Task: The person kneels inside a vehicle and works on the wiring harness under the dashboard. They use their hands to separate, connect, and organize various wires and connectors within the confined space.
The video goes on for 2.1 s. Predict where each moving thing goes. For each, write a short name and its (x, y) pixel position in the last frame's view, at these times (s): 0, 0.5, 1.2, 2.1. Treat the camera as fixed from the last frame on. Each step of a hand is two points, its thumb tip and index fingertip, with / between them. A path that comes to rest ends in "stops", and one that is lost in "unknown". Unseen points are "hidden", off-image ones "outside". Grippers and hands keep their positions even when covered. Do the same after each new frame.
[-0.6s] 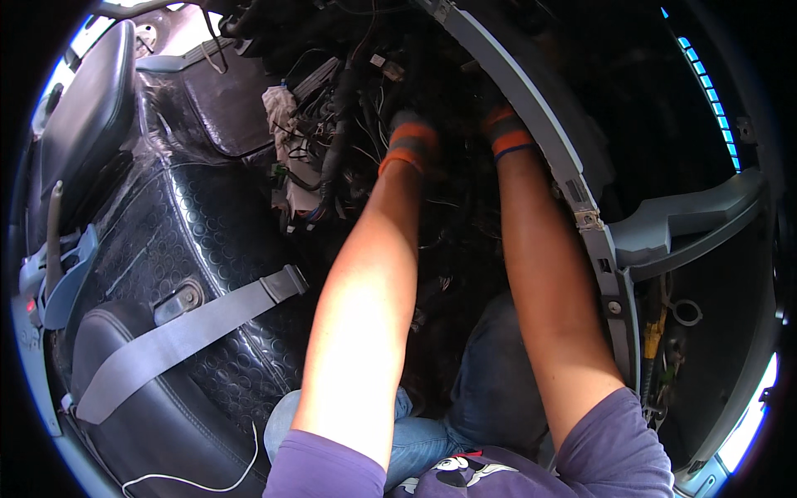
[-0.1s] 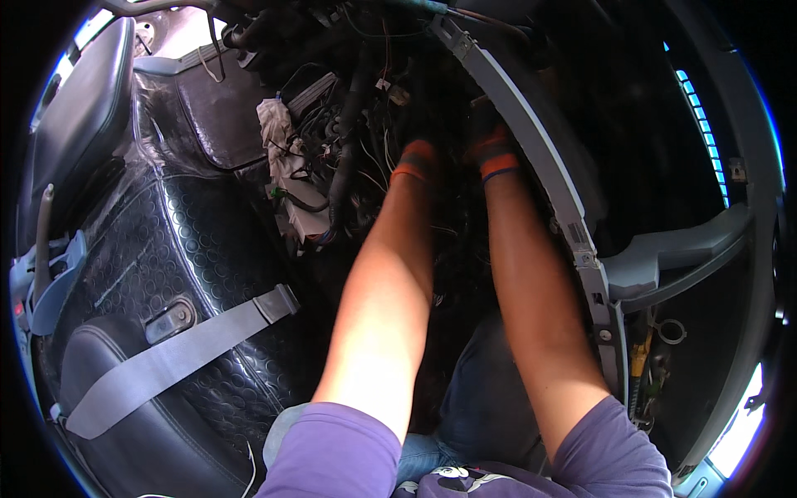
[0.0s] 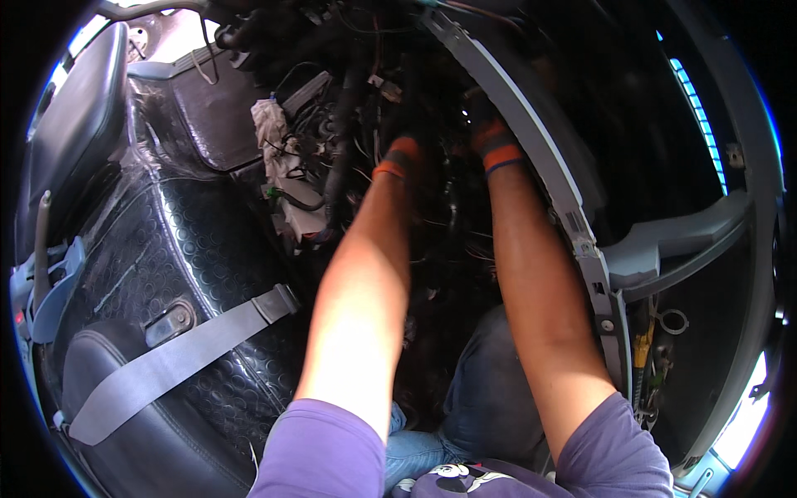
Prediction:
black wiring harness with connectors: (371, 137) (341, 152) (359, 152) (314, 148)
left hand: (417, 128)/(413, 120) (388, 130)/(388, 125) (437, 112)/(432, 108) (371, 132)/(376, 117)

